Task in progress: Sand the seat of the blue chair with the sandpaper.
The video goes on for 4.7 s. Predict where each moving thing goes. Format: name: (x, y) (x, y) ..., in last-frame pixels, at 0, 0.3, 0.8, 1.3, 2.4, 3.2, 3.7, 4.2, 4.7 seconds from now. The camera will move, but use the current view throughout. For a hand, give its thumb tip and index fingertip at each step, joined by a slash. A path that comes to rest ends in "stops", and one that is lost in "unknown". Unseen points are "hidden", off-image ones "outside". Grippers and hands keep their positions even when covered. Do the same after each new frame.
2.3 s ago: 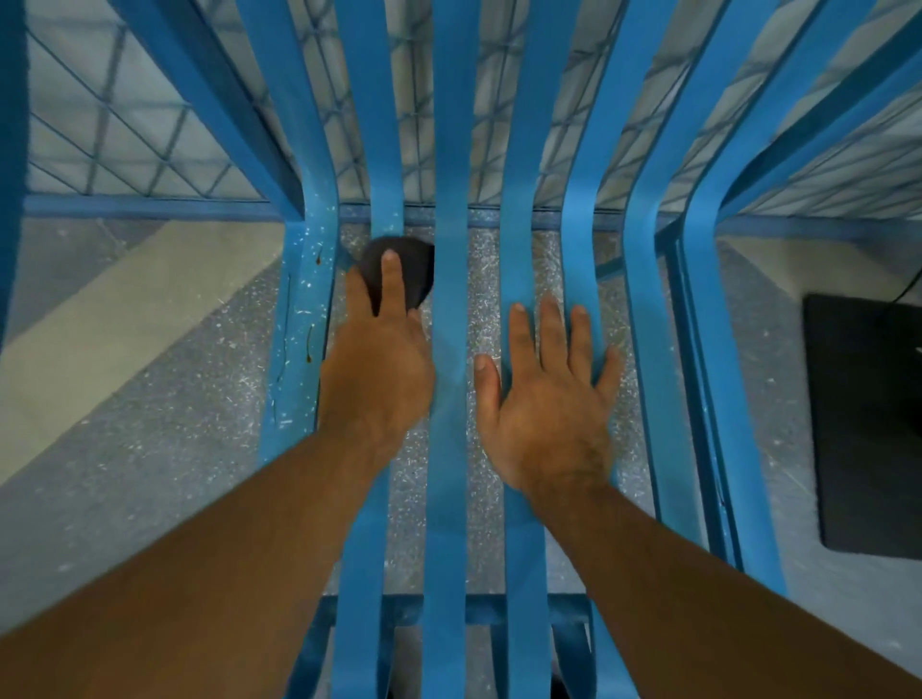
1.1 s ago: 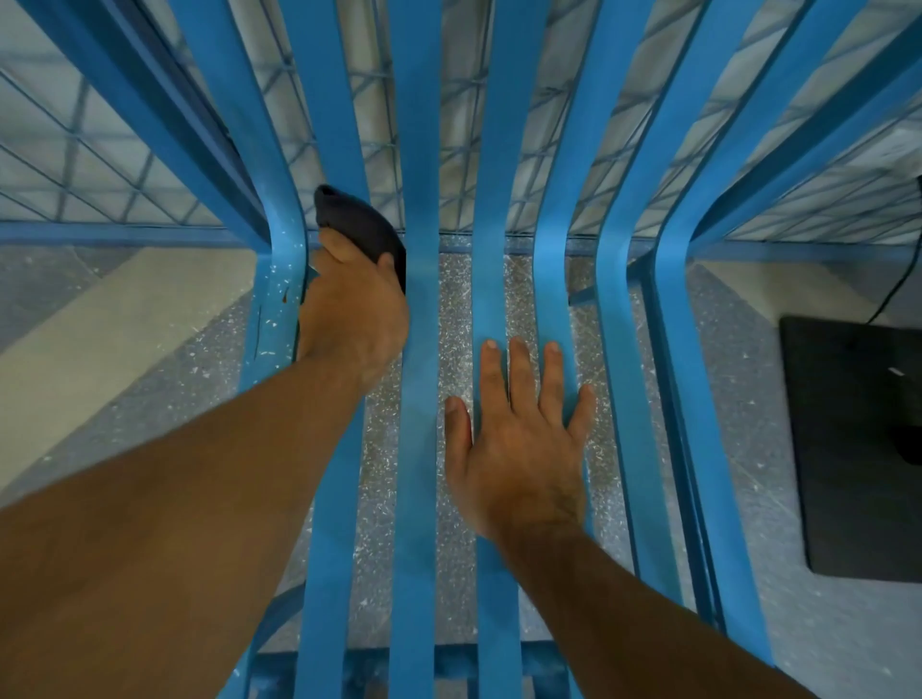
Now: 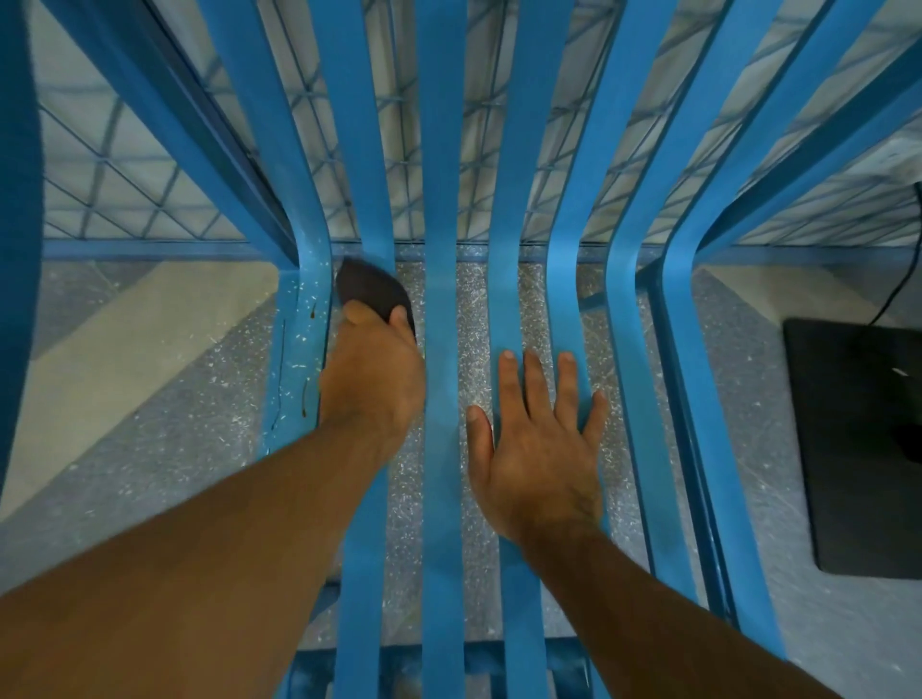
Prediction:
dark cloth-like sandpaper: (375, 294) (382, 216) (374, 380) (375, 525) outside outside (338, 543) (341, 462) (335, 448)
left hand: (392, 299)/(371, 316) (401, 212)/(366, 226) (400, 408)/(335, 369) (399, 569)/(343, 507) outside (287, 679)/(220, 625) (313, 497)/(199, 475) (328, 425)/(284, 434) (320, 409)/(290, 455)
right hand: (476, 403)/(514, 343) (476, 403)/(514, 342) (478, 405)/(513, 344) (373, 525)/(398, 462) outside (317, 688)/(343, 663) (461, 510)/(513, 425) stops

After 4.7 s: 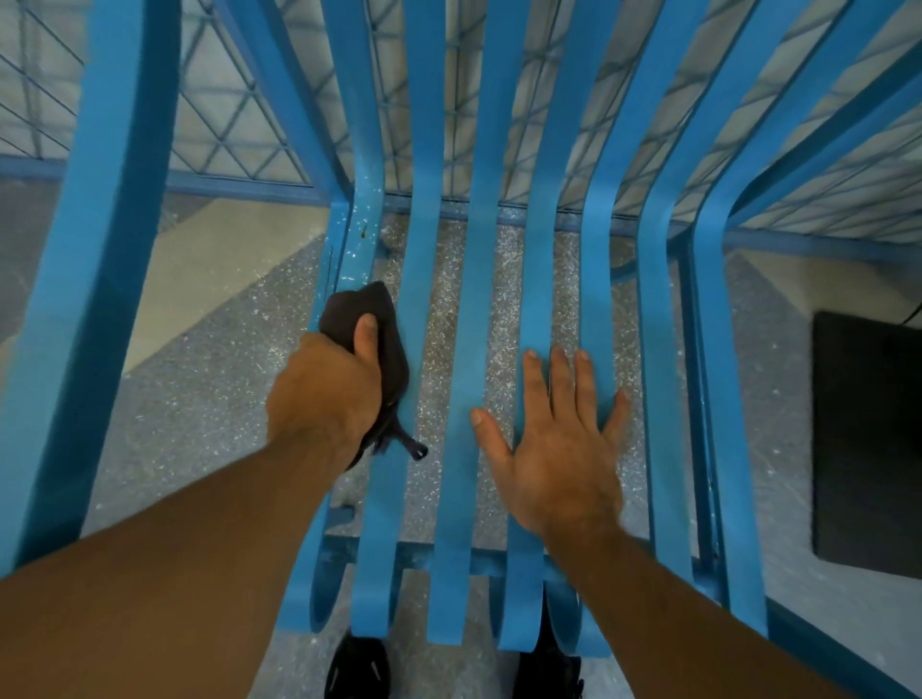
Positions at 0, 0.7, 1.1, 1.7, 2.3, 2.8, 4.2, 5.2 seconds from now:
dark cloth-like sandpaper: (375, 353) (382, 299) (377, 324) (394, 194) (388, 189) (383, 144) (387, 163) (357, 431)
left hand: (365, 314)/(334, 356) (371, 263)/(339, 291) (374, 293)/(339, 327) (398, 160)/(356, 177) (395, 169)/(347, 179) (391, 113)/(350, 129) (388, 129)/(356, 151) (390, 423)/(369, 388)
right hand: (484, 406)/(536, 344) (486, 389)/(530, 343) (490, 309)/(534, 265) (487, 309)/(531, 263) (487, 306)/(535, 258) (486, 308)/(531, 265) (486, 305)/(532, 263) (497, 364)/(517, 326)

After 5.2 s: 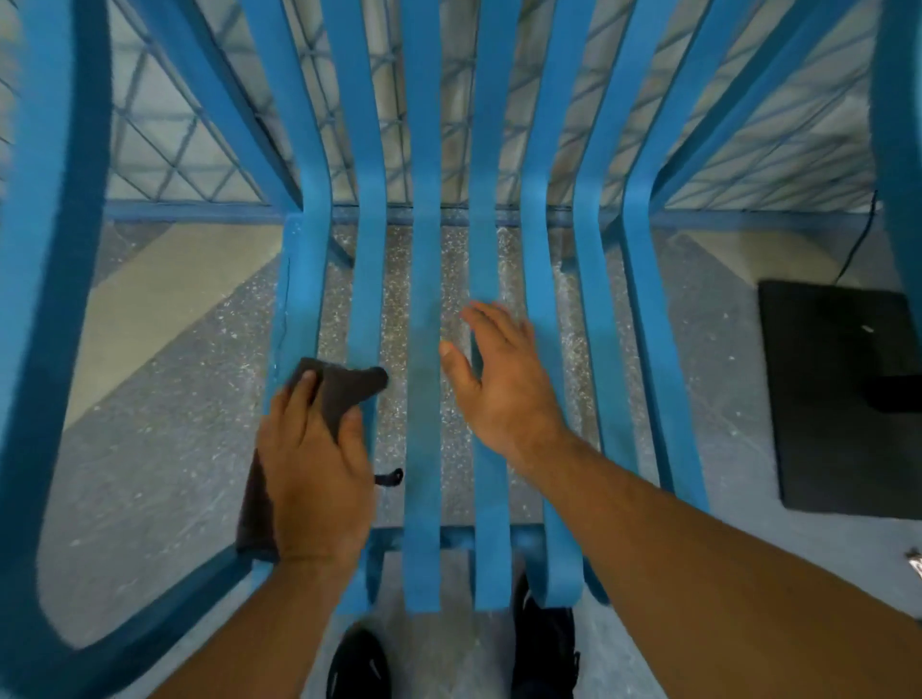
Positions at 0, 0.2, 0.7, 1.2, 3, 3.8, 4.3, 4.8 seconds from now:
dark cloth-like sandpaper: (320, 418) (351, 456) (435, 542) (659, 550) outside (696, 476) (676, 462) (660, 449)
left hand: (350, 406)/(330, 377) (410, 440)/(400, 410) (509, 557)/(495, 503) (667, 592)/(655, 485) (729, 465)/(703, 438) (714, 444)/(683, 415) (702, 420)/(680, 391) (699, 420)/(679, 391)
right hand: (447, 341)/(465, 307) (473, 446)/(472, 416) (523, 535)/(528, 530) (662, 543)/(688, 520) outside (717, 455)/(712, 450) unknown

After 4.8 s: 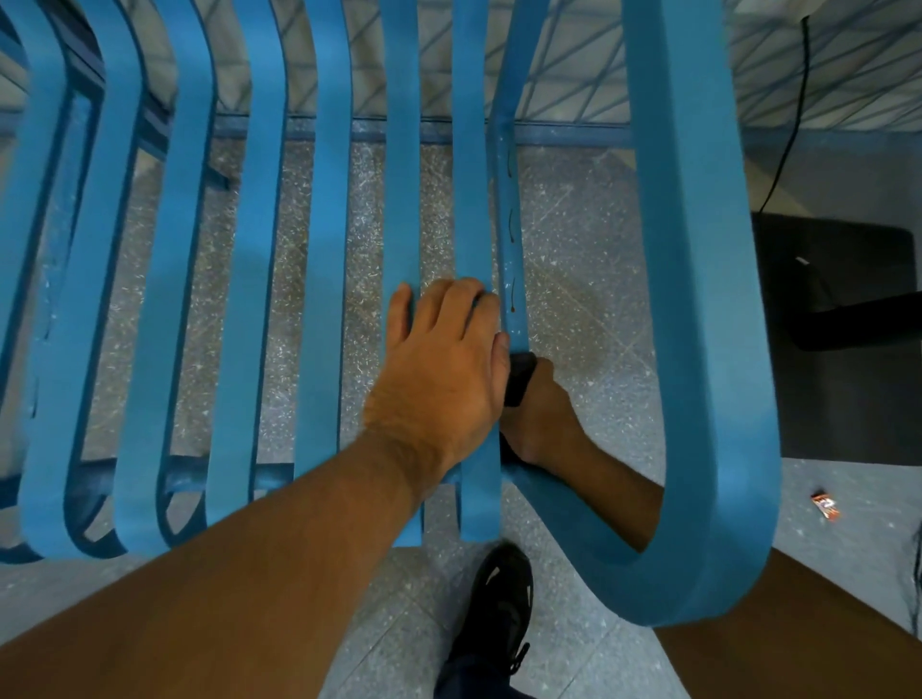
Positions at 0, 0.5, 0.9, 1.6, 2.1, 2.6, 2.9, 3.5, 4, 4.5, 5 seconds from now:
dark cloth-like sandpaper: (519, 380) (516, 380) (516, 335) (516, 369) (514, 301) (512, 266) (515, 333) (512, 307) (508, 262) (508, 213) (510, 204)
left hand: (495, 333)/(487, 302) (465, 259)/(436, 201) (468, 257)/(435, 196) (470, 255)/(439, 197) (480, 210)/(457, 150) (479, 210)/(457, 153) (479, 209)/(454, 150) (480, 205)/(454, 144) (479, 206)/(451, 149) (476, 203)/(451, 150) (478, 169)/(438, 105)
right hand: (491, 389)/(517, 378) (479, 406)/(505, 375) (476, 338)/(505, 337) (478, 392)/(509, 341) (488, 304)/(505, 315) (484, 257)/(498, 301) (478, 344)/(498, 320) (485, 314)/(504, 287) (481, 270)/(512, 248) (480, 209)/(498, 226) (480, 198)/(495, 231)

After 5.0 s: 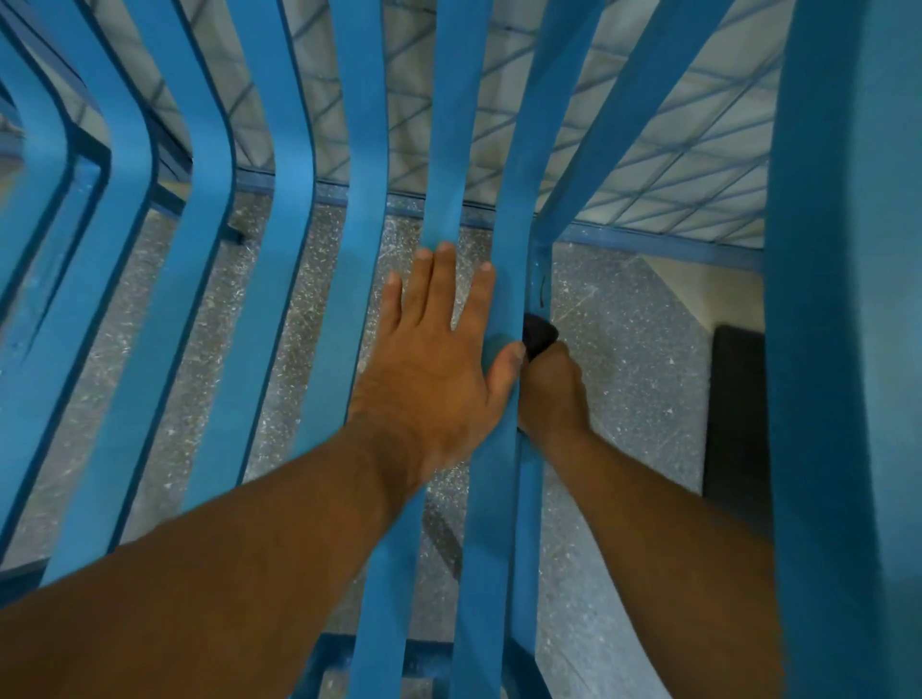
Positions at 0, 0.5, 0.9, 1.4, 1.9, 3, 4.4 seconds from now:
dark cloth-like sandpaper: (537, 336) (535, 339) (543, 263) (544, 249) (543, 281) (534, 380) (534, 608)
left hand: (515, 338)/(478, 255) (514, 333)/(473, 251) (512, 333)/(466, 254) (510, 334)/(466, 258) (510, 335)/(466, 262) (513, 330)/(468, 250) (496, 402)/(464, 324)
right hand: (507, 330)/(517, 356) (503, 335)/(520, 338) (516, 265)/(525, 262) (528, 234)/(527, 258) (514, 270)/(523, 293) (501, 367)/(524, 361) (531, 590)/(547, 581)

